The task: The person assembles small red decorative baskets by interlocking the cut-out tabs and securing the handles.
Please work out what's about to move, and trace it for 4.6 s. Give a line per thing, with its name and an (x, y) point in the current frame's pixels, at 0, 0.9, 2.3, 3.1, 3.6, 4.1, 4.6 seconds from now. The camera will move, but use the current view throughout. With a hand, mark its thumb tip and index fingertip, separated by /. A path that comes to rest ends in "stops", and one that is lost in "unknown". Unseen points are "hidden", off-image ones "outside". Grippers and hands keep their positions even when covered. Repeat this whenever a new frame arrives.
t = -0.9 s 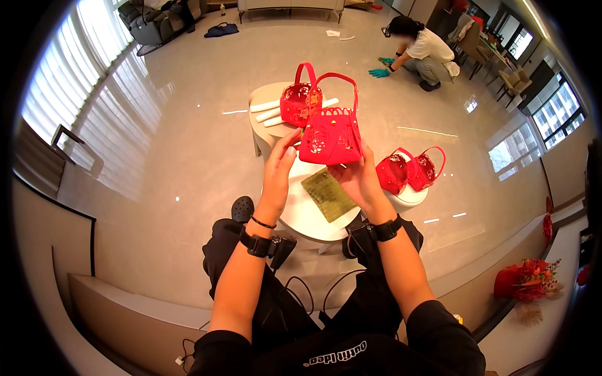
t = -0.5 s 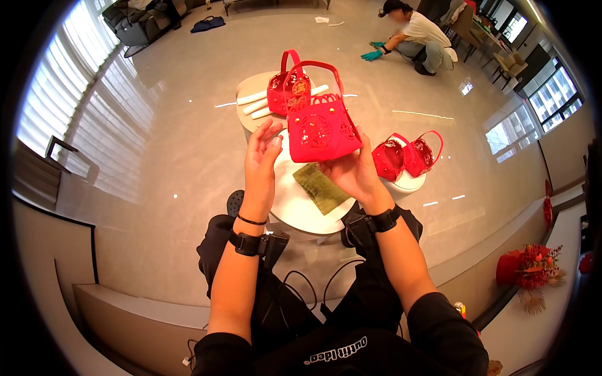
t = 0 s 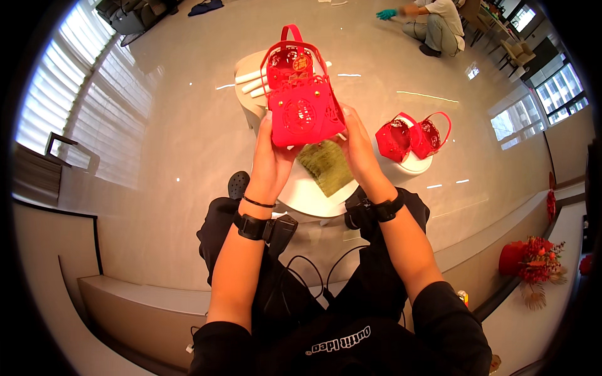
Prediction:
red basket with gold butterfly: (305, 113) (304, 104) (316, 105) (317, 107) (319, 104) (328, 98) (319, 107)
left hand: (265, 114)/(286, 103) (293, 124)/(280, 100) (287, 124)/(281, 95) (306, 133)/(272, 93) (293, 124)/(280, 95) (294, 129)/(291, 94) (303, 134)/(286, 98)
right hand: (346, 110)/(330, 102) (338, 117)/(336, 94) (337, 121)/(342, 92) (342, 125)/(344, 96) (359, 115)/(333, 98) (379, 104)/(331, 100) (373, 103)/(318, 110)

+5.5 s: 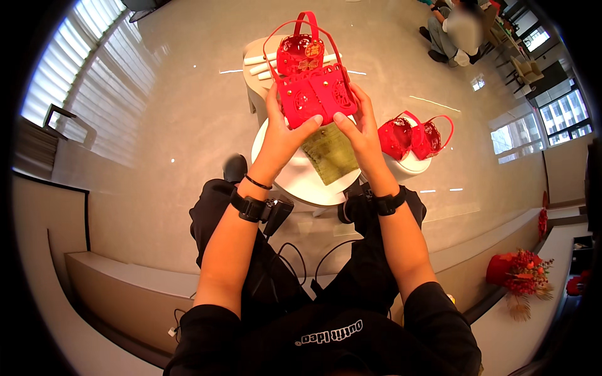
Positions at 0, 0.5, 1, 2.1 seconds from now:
red basket with gold butterfly: (317, 96) (313, 100) (310, 96) (305, 102)
right hand: (335, 115)/(348, 83) (330, 117)/(344, 85) (331, 116)/(343, 83) (340, 120)/(336, 97)

